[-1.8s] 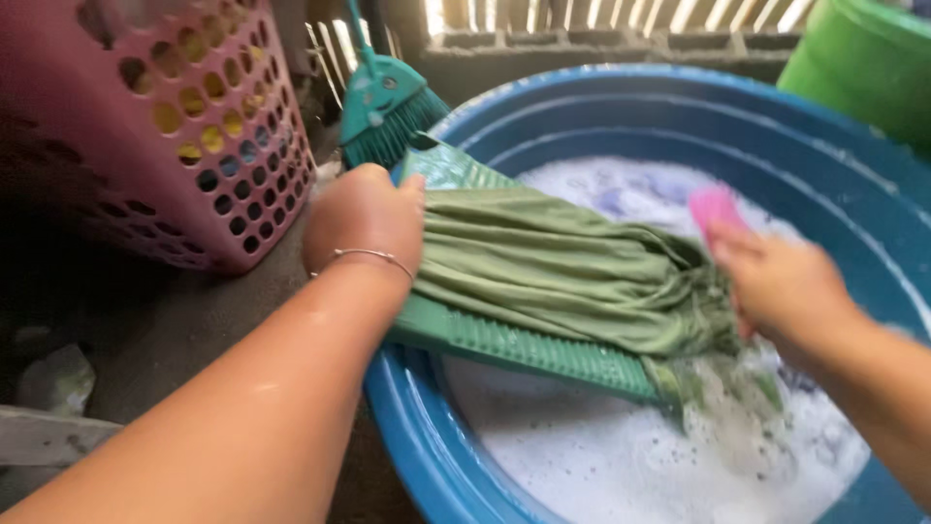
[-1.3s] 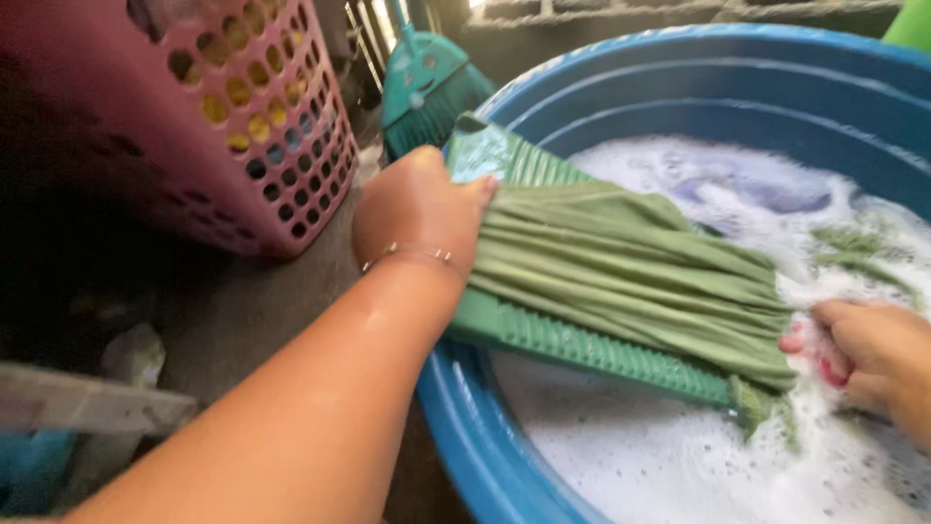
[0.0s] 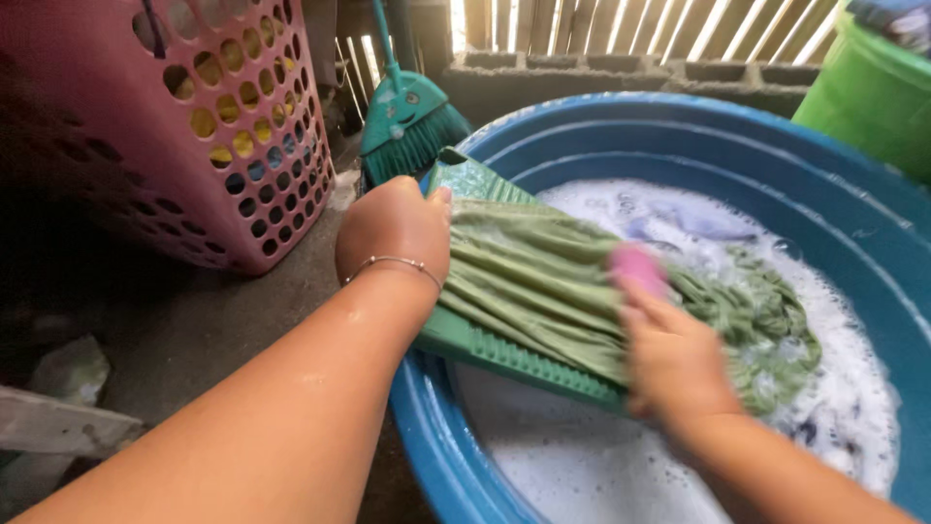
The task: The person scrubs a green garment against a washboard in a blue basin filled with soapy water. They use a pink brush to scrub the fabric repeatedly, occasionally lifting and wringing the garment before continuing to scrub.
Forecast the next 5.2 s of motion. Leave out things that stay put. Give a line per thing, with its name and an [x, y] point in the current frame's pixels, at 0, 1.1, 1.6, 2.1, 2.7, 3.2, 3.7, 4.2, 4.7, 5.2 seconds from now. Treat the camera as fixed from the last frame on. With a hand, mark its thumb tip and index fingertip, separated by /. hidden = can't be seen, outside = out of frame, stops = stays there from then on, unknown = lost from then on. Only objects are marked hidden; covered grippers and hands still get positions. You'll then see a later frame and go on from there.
green garment: [596, 291] [571, 289] [602, 312] [717, 350] [721, 338] [713, 239] [664, 280] [634, 312] [595, 300] [593, 302]
pink scrub brush: [639, 277] [612, 237] [719, 324] [920, 266] [814, 276] outside [740, 299] [770, 333] [686, 310] [595, 237]
left hand: [443, 191]/[413, 212] [436, 193]/[409, 216] [441, 192]/[419, 218] [707, 310]/[714, 335] [698, 253]/[745, 281] [606, 82]/[647, 83] [578, 120]/[608, 148] [479, 201]/[438, 195] [447, 208]/[420, 222] [438, 207]/[425, 207]
right hand: [618, 325]/[609, 300] [593, 279]/[584, 262] [725, 351]/[706, 328] [821, 312]/[806, 286] [784, 302]/[776, 290] [886, 312]/[851, 274] [744, 352]/[745, 314] [756, 348]/[752, 333] [673, 353]/[669, 337] [605, 292]/[595, 274]

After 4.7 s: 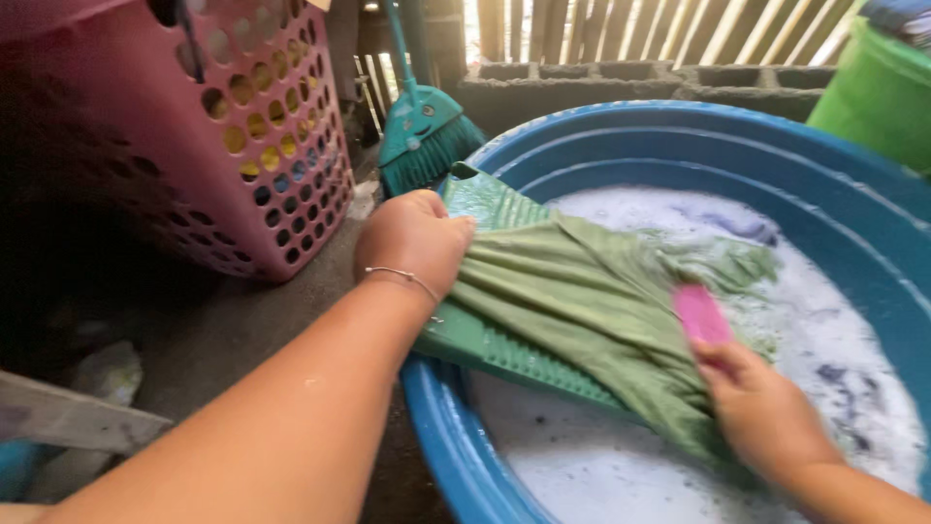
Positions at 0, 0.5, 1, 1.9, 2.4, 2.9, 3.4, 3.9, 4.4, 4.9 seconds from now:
green garment: [611, 309] [609, 310] [631, 302] [600, 306] [617, 319] [602, 322] [616, 317] [705, 337] [712, 338] [673, 313]
pink scrub brush: [703, 320] [613, 248] [569, 295] [647, 268] [732, 327] [728, 332] [682, 309] [780, 231] [766, 308] [767, 324]
left hand: [471, 220]/[446, 232] [463, 218]/[450, 219] [462, 212]/[438, 222] [464, 211]/[443, 221] [454, 219]/[437, 223] [444, 219]/[434, 220] [455, 208]/[442, 221] [636, 224]/[688, 251] [669, 223]/[698, 236] [559, 170]/[540, 180]
right hand: [690, 363]/[686, 347] [622, 302]/[612, 283] [594, 361]/[587, 335] [626, 320]/[619, 299] [709, 340]/[696, 332] [719, 361]/[703, 340] [680, 363]/[665, 336] [762, 259]/[761, 253] [769, 357]/[773, 359] [753, 344]/[759, 328]

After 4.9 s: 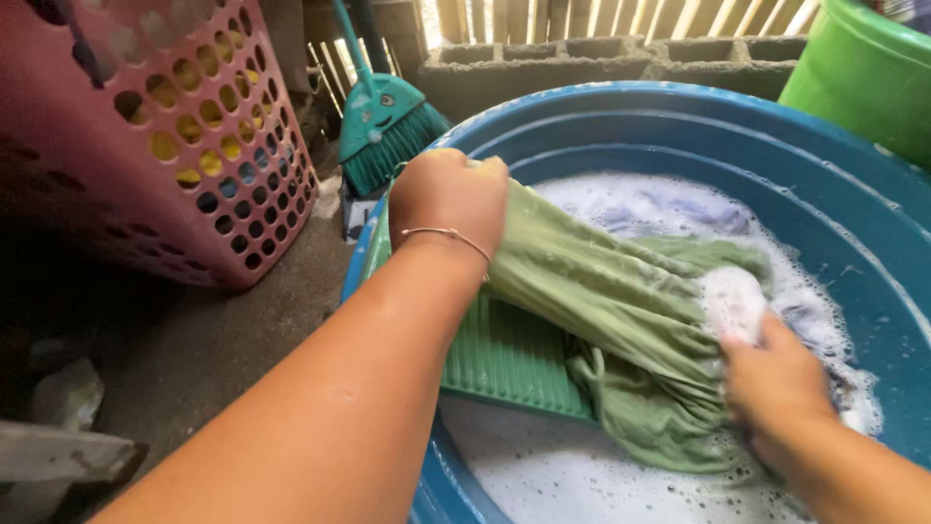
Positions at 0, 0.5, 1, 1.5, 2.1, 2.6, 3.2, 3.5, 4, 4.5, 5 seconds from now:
green garment: [626, 313] [559, 305] [538, 299] [571, 301] [564, 304] [618, 327] [720, 307] [899, 333] [633, 359] [609, 364] [565, 319]
pink scrub brush: [735, 309] [656, 301] [553, 229] [438, 265] [465, 282] [672, 301] [910, 256] outside [611, 258] [715, 305] [760, 304]
left hand: [493, 162]/[476, 174] [391, 210]/[360, 227] [379, 188]/[374, 214] [370, 194]/[366, 223] [377, 202]/[358, 232] [578, 215]/[565, 238] [531, 143]/[503, 123] [742, 402]/[674, 369] [520, 217]/[489, 202] [520, 263]/[480, 232] [409, 212]/[378, 188]
right hand: [720, 331]/[728, 313] [647, 331]/[641, 300] [567, 280]/[560, 257] [474, 334]/[461, 287] [495, 347]/[475, 297] [578, 390]/[634, 333] [860, 287]/[882, 284] outside [652, 332]/[629, 312] [721, 364]/[693, 327] [748, 354]/[727, 331]

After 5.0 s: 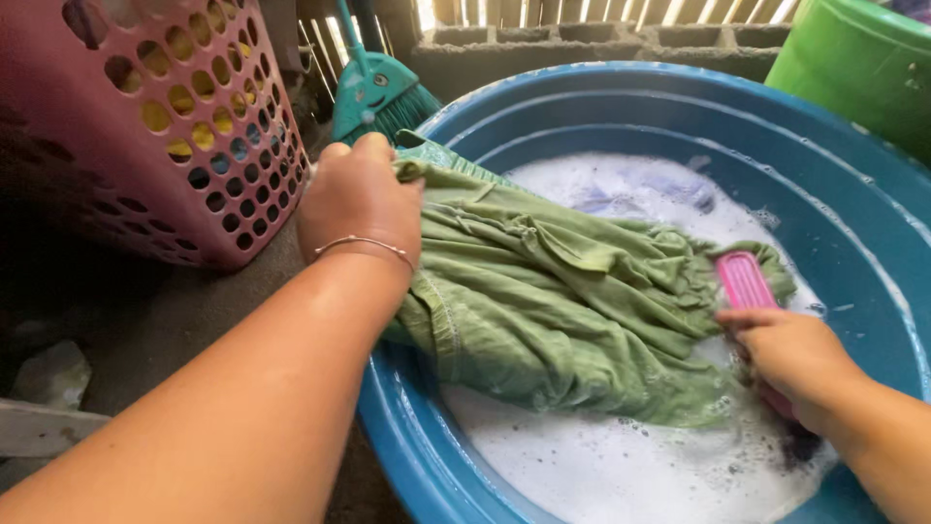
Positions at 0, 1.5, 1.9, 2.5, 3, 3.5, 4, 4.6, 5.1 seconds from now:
green garment: [567, 291] [524, 305] [541, 303] [525, 299] [552, 276] [538, 303] [546, 308] [529, 312] [537, 315]
pink scrub brush: [745, 287] [559, 244] [645, 282] [571, 253] [466, 228] [577, 238] [682, 299] [636, 259] [650, 250]
left hand: [419, 186]/[390, 161] [387, 178]/[369, 184] [385, 177]/[367, 183] [383, 178]/[364, 184] [386, 178]/[368, 184] [389, 178]/[370, 183] [383, 179]/[363, 185] [382, 183]/[361, 185] [392, 179]/[368, 183]
right hand: [734, 334]/[714, 314] [551, 296]/[548, 263] [631, 317]/[627, 286] [570, 302]/[560, 271] [479, 292]/[468, 253] [568, 278]/[560, 254] [653, 315]/[650, 292] [642, 304]/[627, 278] [633, 293]/[622, 268]

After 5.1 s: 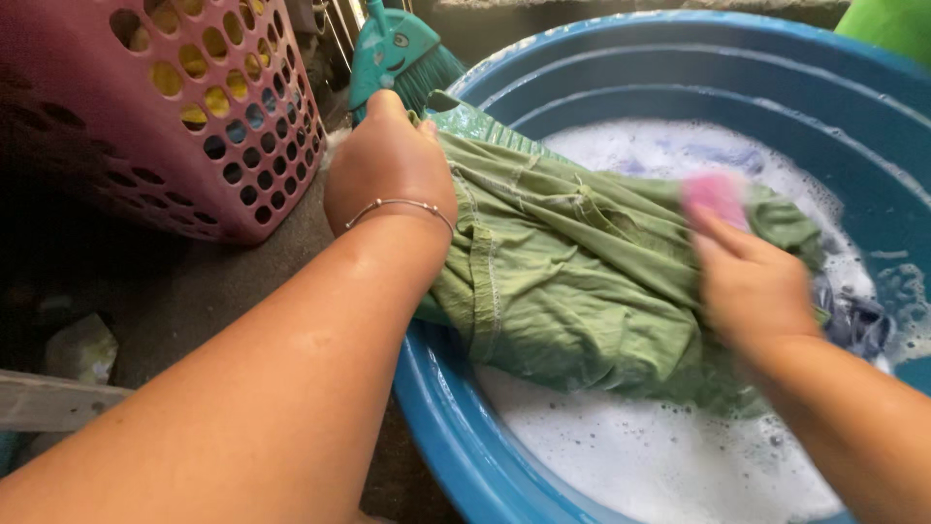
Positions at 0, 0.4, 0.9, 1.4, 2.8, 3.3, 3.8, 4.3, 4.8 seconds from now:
green garment: [589, 277] [587, 261] [585, 265] [649, 281] [653, 229] [591, 258] [609, 281] [580, 278] [579, 282]
pink scrub brush: [714, 204] [684, 231] [597, 206] [757, 279] outside [753, 229] [768, 288] [687, 234] [585, 161]
left hand: [426, 121]/[397, 127] [423, 115]/[397, 121] [420, 117]/[398, 124] [512, 129]/[467, 127] [501, 64]/[477, 88] [417, 111]/[390, 120] [449, 149]/[435, 170] [444, 140]/[417, 152] [430, 169]/[421, 171]
right hand: [692, 253]/[678, 225] [662, 260]/[650, 233] [609, 269]/[593, 229] [761, 307]/[766, 287] outside [710, 262]/[705, 235] [749, 317]/[739, 283] [688, 289]/[674, 264] [604, 222]/[587, 203]

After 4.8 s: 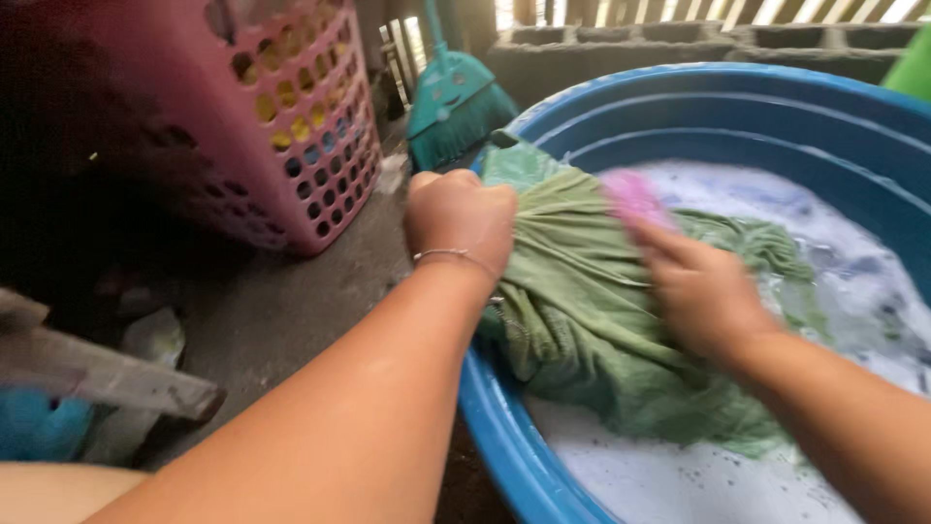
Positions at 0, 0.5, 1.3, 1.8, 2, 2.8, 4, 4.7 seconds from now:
green garment: [626, 313] [652, 314] [641, 318] [642, 324] [681, 288] [626, 313] [639, 302] [644, 317]
pink scrub brush: [634, 202] [816, 369] [765, 288] [781, 315] [606, 220] [663, 255] [719, 284] [796, 340]
left hand: [495, 203]/[484, 203] [530, 198]/[493, 189] [516, 201]/[502, 198] [512, 200]/[494, 197] [514, 200]/[495, 201] [506, 203]/[489, 201] [483, 183]/[466, 192] [486, 190]/[467, 192]
right hand: [650, 260]/[634, 240] [805, 350]/[795, 338] [729, 313]/[722, 293] [760, 325]/[749, 296] [614, 285]/[602, 250] [666, 316]/[650, 284] [718, 342]/[695, 305] [772, 341]/[753, 318]

